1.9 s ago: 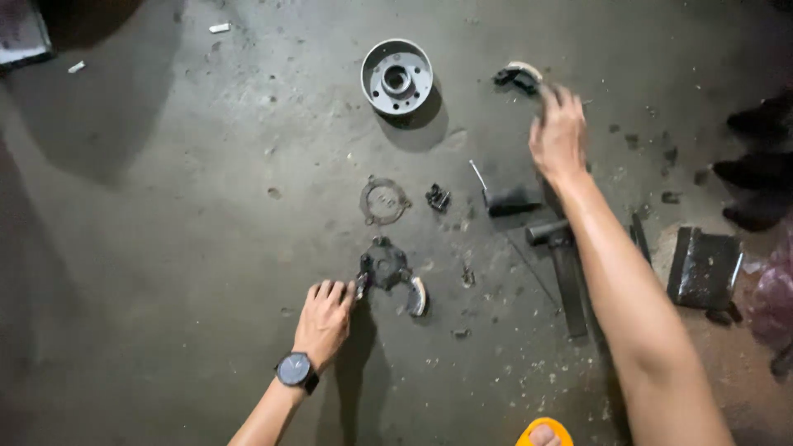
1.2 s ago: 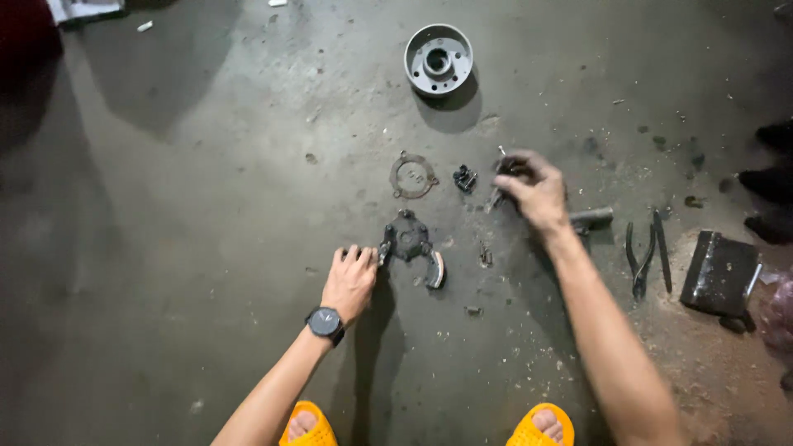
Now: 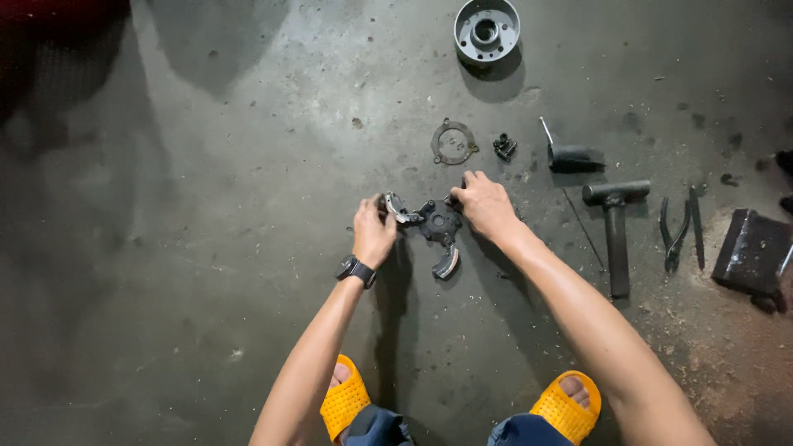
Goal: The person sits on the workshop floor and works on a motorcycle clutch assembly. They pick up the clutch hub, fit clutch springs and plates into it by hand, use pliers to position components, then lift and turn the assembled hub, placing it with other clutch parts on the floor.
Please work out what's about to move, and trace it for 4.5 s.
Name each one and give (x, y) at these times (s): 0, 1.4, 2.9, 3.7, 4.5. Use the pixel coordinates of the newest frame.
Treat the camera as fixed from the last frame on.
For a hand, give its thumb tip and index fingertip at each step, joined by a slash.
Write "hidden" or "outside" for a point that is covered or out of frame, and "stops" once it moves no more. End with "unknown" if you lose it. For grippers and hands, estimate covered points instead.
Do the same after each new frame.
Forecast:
round clutch hub assembly: (439, 222) (451, 222) (442, 260) (465, 261) (488, 265)
curved clutch shoe: (456, 198) (475, 203) hidden hidden hidden
curved clutch shoe: (396, 208) (438, 198) hidden hidden hidden
left hand: (389, 213)/(380, 193) (452, 248)/(433, 190) (415, 248)/(450, 239) (480, 317)/(460, 214) (490, 328)/(463, 221)
right hand: (466, 201)/(454, 195) (480, 209)/(485, 210) (438, 311)/(440, 230) (471, 312)/(473, 213) (505, 292)/(486, 218)

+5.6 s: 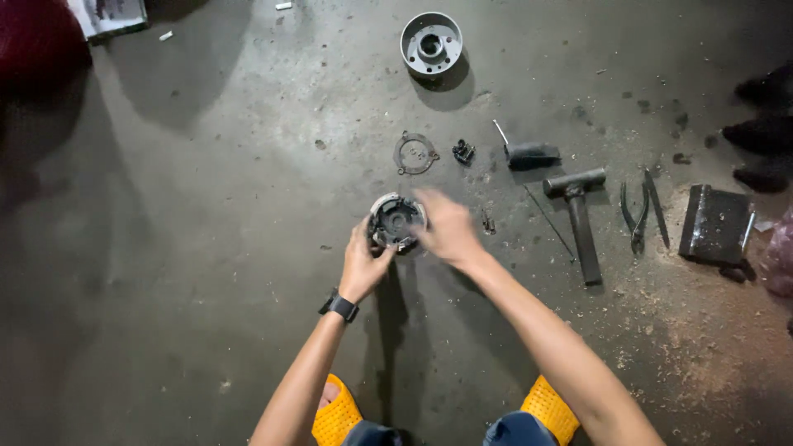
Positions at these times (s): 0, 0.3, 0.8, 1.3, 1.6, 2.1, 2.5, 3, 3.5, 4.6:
round clutch hub assembly: (396, 223) (400, 215) (414, 207) (414, 207) (414, 207) (424, 220) (421, 222) (428, 221) (431, 220) (437, 244)
small clutch spring: (486, 223) (481, 217) (446, 228) (432, 235) (428, 238) hidden hidden hidden hidden hidden
small clutch spring: (480, 273) (480, 273) (480, 273) (480, 273) (480, 273) (480, 273) (480, 273) (475, 235) (451, 240) hidden
small clutch spring: (492, 227) (492, 227) (492, 227) (492, 227) (492, 227) (492, 227) (492, 227) (492, 227) (492, 227) (526, 231)
left hand: (392, 244)/(368, 211) (389, 234)/(370, 209) (428, 236)/(425, 220) (429, 247)/(427, 229) (431, 258)/(430, 246) (420, 249)/(421, 238) (429, 240)/(405, 206) (425, 264)/(434, 215) (440, 262)/(440, 251) (447, 268)/(426, 211)
right hand: (418, 230)/(423, 191) (480, 226)/(492, 210) (457, 235)/(453, 220) (452, 247)/(447, 236) (449, 246)/(444, 235) (439, 233)/(455, 208) (450, 235)/(460, 217) (475, 252)/(468, 245) (454, 253)/(450, 250) (502, 242)/(517, 237)

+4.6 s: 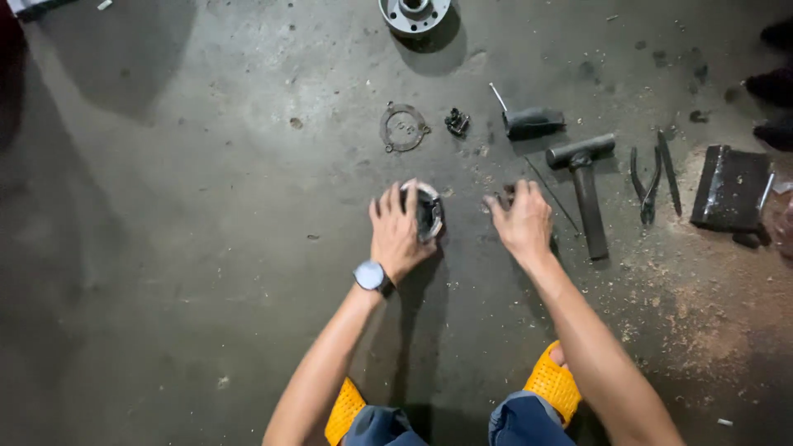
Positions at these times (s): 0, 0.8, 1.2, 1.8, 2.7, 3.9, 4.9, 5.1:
round clutch hub assembly: (418, 212) (426, 181) (419, 182) (448, 194) (470, 212) (470, 216) (468, 223) (471, 227)
small clutch spring: (502, 198) (469, 181) hidden hidden hidden hidden hidden hidden
thin metal rod: (553, 195) (553, 195) (553, 195) (560, 185) (535, 204) (472, 236) (454, 233) (460, 230)
left hand: (432, 235)/(401, 179) (429, 214)/(426, 206) (423, 210)/(418, 201) (444, 228)/(429, 159) (427, 220)/(424, 203) (456, 225)/(438, 200) (450, 231)/(436, 213) (451, 234)/(439, 215)
right hand: (487, 200)/(503, 192) (472, 188)/(469, 178) (434, 193)/(452, 169) (552, 199)/(572, 185) (531, 205)/(529, 195) (484, 235)/(487, 227) (482, 247)/(480, 239) (472, 246)/(473, 240)

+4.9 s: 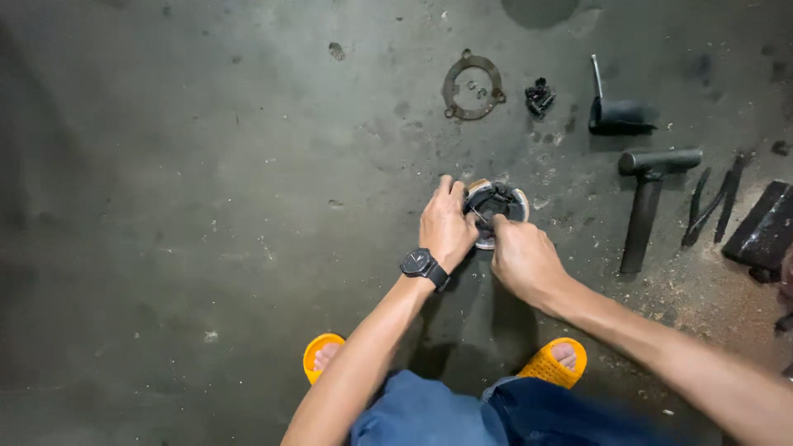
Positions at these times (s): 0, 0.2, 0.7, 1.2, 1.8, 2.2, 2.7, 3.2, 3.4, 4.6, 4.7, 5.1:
round clutch hub assembly: (494, 213) (495, 217) (488, 235) (486, 237) (498, 208) (491, 208) (490, 205) (491, 208) (490, 213) (487, 208) (482, 194) (496, 195)
thin metal rod: (492, 225) (499, 224) (517, 219) (535, 214) (536, 215) (520, 215) (496, 222) (493, 222) (495, 225) (557, 197) (548, 197) (517, 194)
left hand: (472, 216)/(463, 194) (471, 219)/(464, 196) (481, 223)/(464, 182) (471, 226)/(465, 206) (488, 232)/(464, 185) (473, 211)/(458, 166) (470, 206)/(465, 168) (470, 206)/(464, 181) (470, 212)/(464, 184) (491, 247)/(499, 184) (491, 225)/(464, 173) (480, 217)/(460, 180)
right hand: (503, 241)/(502, 232) (493, 238)/(495, 232) (481, 225)/(483, 215) (546, 224)/(551, 218) (535, 217)/(535, 212) (514, 216)/(518, 212) (500, 226)/(497, 214) (501, 227)/(499, 221) (502, 229)/(499, 225) (562, 204)/(560, 193) (550, 201)/(552, 193) (518, 197)/(523, 193)

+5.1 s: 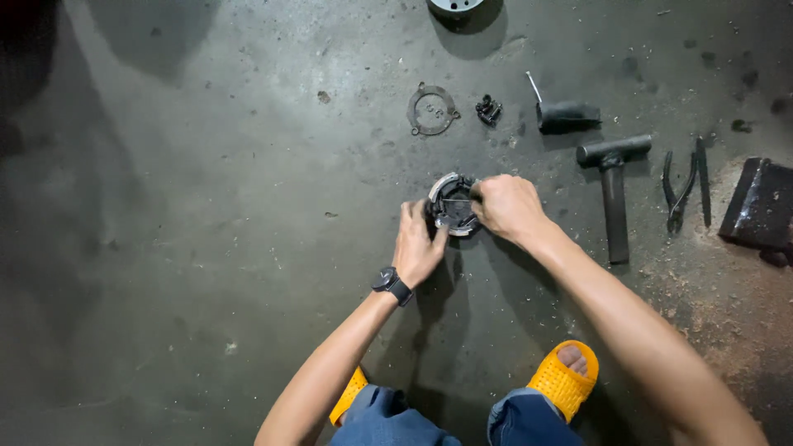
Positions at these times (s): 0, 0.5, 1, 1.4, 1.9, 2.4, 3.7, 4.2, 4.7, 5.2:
round clutch hub assembly: (457, 204) (460, 198) (459, 196) (452, 197) (444, 199) (439, 209) (442, 202) (438, 203) (435, 201) (435, 209)
thin metal rod: (475, 201) (463, 213) (460, 209) (470, 188) (483, 162) (483, 192) stops
dark metal pliers: (677, 195) (677, 195) (677, 195) (677, 195) (677, 195) (646, 178) (494, 198) (496, 185) (483, 196) (495, 192)
left hand: (446, 226)/(424, 195) (442, 198)/(433, 171) (437, 195)/(430, 172) (434, 180)/(431, 162) (433, 187)/(428, 171) (432, 209)/(418, 167) (459, 230)/(429, 175) (439, 225)/(450, 177) (454, 231)/(426, 177) (445, 236)/(439, 175)
right hand: (476, 203)/(481, 199) (468, 217)/(468, 210) (466, 210)/(463, 206) (440, 191)/(439, 187) (486, 166)/(488, 160) (631, 191)/(655, 206) (482, 195)/(477, 187) (487, 179)/(482, 169) (470, 197)/(467, 187) (485, 187)/(479, 177)

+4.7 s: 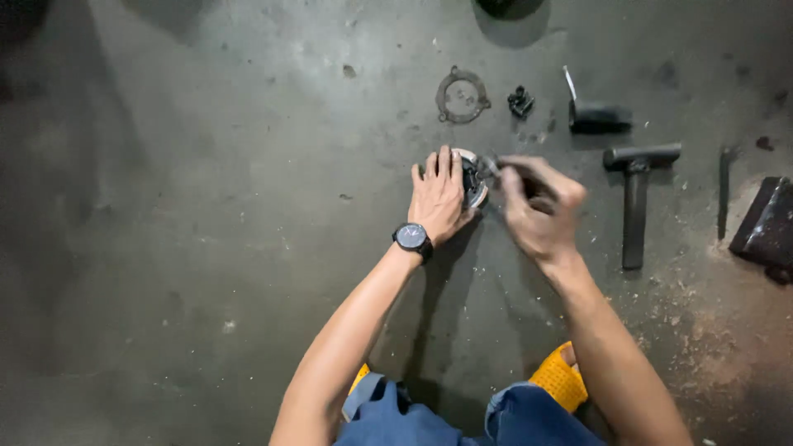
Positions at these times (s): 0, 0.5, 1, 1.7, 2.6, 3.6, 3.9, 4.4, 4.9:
dark metal pliers: (515, 181) (528, 178) (515, 175) (562, 121) (580, 187) (580, 187) (580, 187) (569, 198) (546, 175)
flat three-tab retaining ring: (462, 95) (462, 95) (462, 95) (462, 95) (448, 111) (460, 183) (459, 182) (449, 192) hidden
left hand: (473, 216)/(453, 156) (464, 220)/(467, 154) (474, 220)/(455, 156) (448, 208)/(445, 164) (444, 204)/(436, 165) (436, 189)/(423, 190) (436, 189)/(423, 192) (406, 164)/(395, 171) (483, 183)/(480, 174)
right hand: (504, 180)/(501, 169) (521, 171)/(515, 160) (498, 175)/(491, 167) (549, 126)/(558, 111) (470, 108)/(475, 101) (487, 181)/(488, 176) (479, 169)/(498, 163) (564, 215)/(596, 206) (553, 168)/(544, 170)

